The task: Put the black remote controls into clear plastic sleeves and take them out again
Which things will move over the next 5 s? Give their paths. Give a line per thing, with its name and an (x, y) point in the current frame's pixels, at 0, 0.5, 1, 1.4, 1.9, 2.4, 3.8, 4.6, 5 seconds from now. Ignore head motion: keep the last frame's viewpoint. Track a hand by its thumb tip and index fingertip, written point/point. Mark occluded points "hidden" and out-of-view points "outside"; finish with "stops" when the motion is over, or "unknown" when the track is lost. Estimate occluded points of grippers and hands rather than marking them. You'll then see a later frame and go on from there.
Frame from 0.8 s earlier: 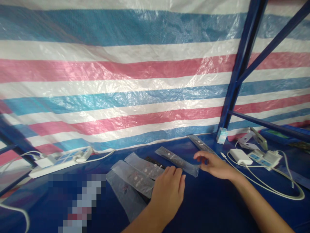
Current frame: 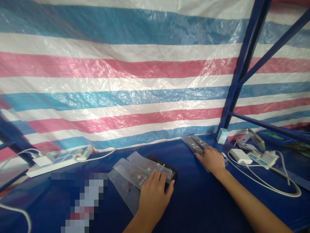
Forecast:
black remote control: (163, 166) (165, 168) (182, 158) (182, 156) (196, 163) (191, 165) (169, 165) (167, 165) (185, 151)
clear plastic sleeve: (149, 167) (146, 164) (160, 161) (161, 158) (157, 152) (156, 151) (164, 160) (165, 164) (185, 153)
left hand: (169, 178)/(166, 178) (161, 178)/(163, 182) (164, 178)/(170, 175) (166, 175)/(170, 175) (166, 159)/(166, 162) (163, 159)/(164, 163) (179, 173)/(184, 178) (156, 184)/(155, 185) (155, 188)/(153, 188)
right hand: (196, 152)/(202, 153) (172, 180)/(174, 173) (185, 168)/(190, 166) (184, 164)/(190, 165) (203, 166)/(216, 172) (199, 172)/(208, 178) (185, 173)/(187, 172) (174, 172)/(178, 172) (186, 156)/(192, 155)

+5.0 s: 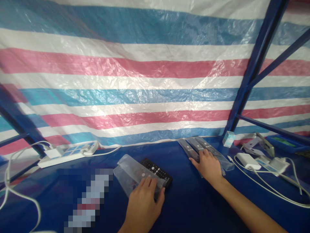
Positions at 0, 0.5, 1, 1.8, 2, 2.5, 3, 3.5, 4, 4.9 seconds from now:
black remote control: (157, 172) (161, 172) (171, 164) (187, 168) (187, 172) (187, 176) (180, 174) (175, 174) (166, 170) (168, 163)
clear plastic sleeve: (139, 171) (136, 170) (151, 165) (152, 155) (150, 156) (152, 156) (144, 155) (147, 157) (155, 161) (167, 162)
left hand: (159, 186)/(157, 187) (155, 184)/(156, 189) (158, 182)/(160, 186) (162, 164)/(163, 170) (160, 163)/(163, 168) (160, 166)/(162, 171) (160, 167)/(164, 171) (161, 168)/(166, 171) (170, 174)/(174, 179) (151, 208)/(150, 200)
right hand: (191, 157)/(196, 156) (169, 185)/(172, 180) (177, 173)/(182, 171) (199, 173)/(204, 178) (199, 178)/(207, 182) (200, 181)/(206, 185) (186, 180)/(191, 182) (180, 182)/(184, 183) (180, 182)/(183, 179) (172, 169)/(178, 168)

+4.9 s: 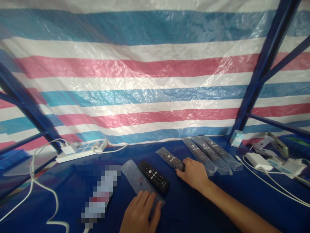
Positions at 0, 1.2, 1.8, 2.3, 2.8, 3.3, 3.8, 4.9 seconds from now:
black remote control: (174, 161) (188, 154) stops
clear plastic sleeve: (172, 160) (190, 156) stops
black remote control: (154, 177) (163, 171) (180, 164) (178, 176) (173, 177) (168, 176) (163, 169) (177, 153)
clear plastic sleeve: (140, 182) (139, 180) (151, 159) (149, 156) (148, 156) (147, 159) (159, 164) (177, 153)
left hand: (158, 202)/(157, 196) (155, 196)/(155, 202) (154, 170)/(156, 175) (154, 166)/(157, 171) (152, 169)/(157, 172) (161, 172)/(165, 175) (171, 181)/(175, 187) (183, 211)/(172, 216)
right hand: (178, 167)/(184, 166) (173, 179)/(177, 176) (188, 171)/(195, 175) (191, 184)/(197, 186) (179, 185)/(185, 186) (176, 190)/(179, 184) (175, 179)/(180, 182) (179, 159)/(185, 159)

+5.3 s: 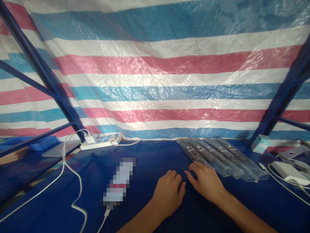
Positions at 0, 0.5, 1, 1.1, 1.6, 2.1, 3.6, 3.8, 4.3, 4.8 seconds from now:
black remote control: (194, 155) (194, 155) (194, 155) (194, 155) (194, 155) (192, 153) (174, 169) (175, 169) (174, 170) (177, 170)
clear plastic sleeve: (195, 156) (195, 156) (195, 156) (195, 156) (195, 156) (193, 154) (177, 171) (178, 171) (177, 173) (176, 169)
left hand: (182, 182)/(181, 185) (179, 182)/(178, 182) (179, 181)/(179, 183) (179, 181)/(179, 182) (180, 181)/(179, 183) (181, 182)/(180, 183) (152, 153)/(156, 155) (157, 154)/(158, 156) (156, 153)/(158, 152) (158, 145)/(161, 149)
right hand: (188, 168)/(189, 172) (185, 174)/(186, 179) (185, 175)/(186, 179) (185, 176)/(185, 179) (185, 176)/(186, 180) (196, 163)/(200, 162) (195, 165)/(200, 175) (197, 164)/(202, 174) (198, 163)/(204, 174) (198, 164)/(204, 175)

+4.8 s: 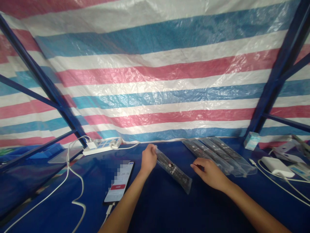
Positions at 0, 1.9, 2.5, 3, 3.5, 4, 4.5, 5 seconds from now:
black remote control: (198, 153) (198, 153) (198, 153) (198, 153) (198, 153) (198, 153) (195, 153) (183, 163)
clear plastic sleeve: (200, 154) (200, 154) (200, 154) (200, 154) (200, 154) (200, 154) (195, 154) (184, 165)
black remote control: (173, 170) (184, 164) (184, 164) (173, 169) (168, 173) stops
clear plastic sleeve: (172, 169) hidden (157, 164) (156, 168) (153, 170) (157, 176) stops
right hand: (191, 164)/(197, 173) (191, 174)/(196, 175) (190, 173)/(196, 173) (178, 178)/(184, 178) (171, 186)/(177, 182) (201, 157)/(207, 156) (197, 159)/(203, 162) (188, 165)/(191, 166)

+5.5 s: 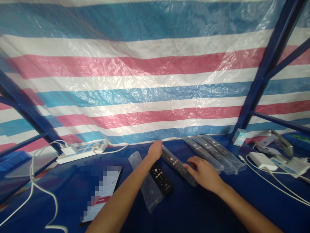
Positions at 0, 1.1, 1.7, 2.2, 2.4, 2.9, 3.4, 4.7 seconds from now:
black remote control: (202, 151) (202, 151) (202, 151) (202, 151) (202, 151) (202, 151) (198, 152) (188, 161)
clear plastic sleeve: (204, 154) (204, 154) (204, 154) (204, 154) (204, 154) (204, 154) (199, 154) (191, 163)
black remote control: (177, 164) (174, 156) (175, 156) (181, 161) (178, 162) (170, 166) stops
clear plastic sleeve: (178, 166) (174, 154) (172, 142) (149, 125) (157, 162) (156, 169) (158, 174) (158, 174)
left hand: (160, 147)/(162, 146) (160, 126)/(161, 130) (165, 115)/(166, 119) (125, 97)/(126, 102) (140, 133)/(141, 137) (137, 153)/(141, 152) (156, 147)/(157, 147) (169, 145)/(171, 147)
right hand: (185, 163)/(186, 164) (184, 178)/(188, 172) (179, 172)/(183, 167) (185, 170)/(189, 172) (185, 170)/(190, 172) (191, 160)/(195, 157) (202, 163)/(201, 169) (193, 156)/(200, 166)

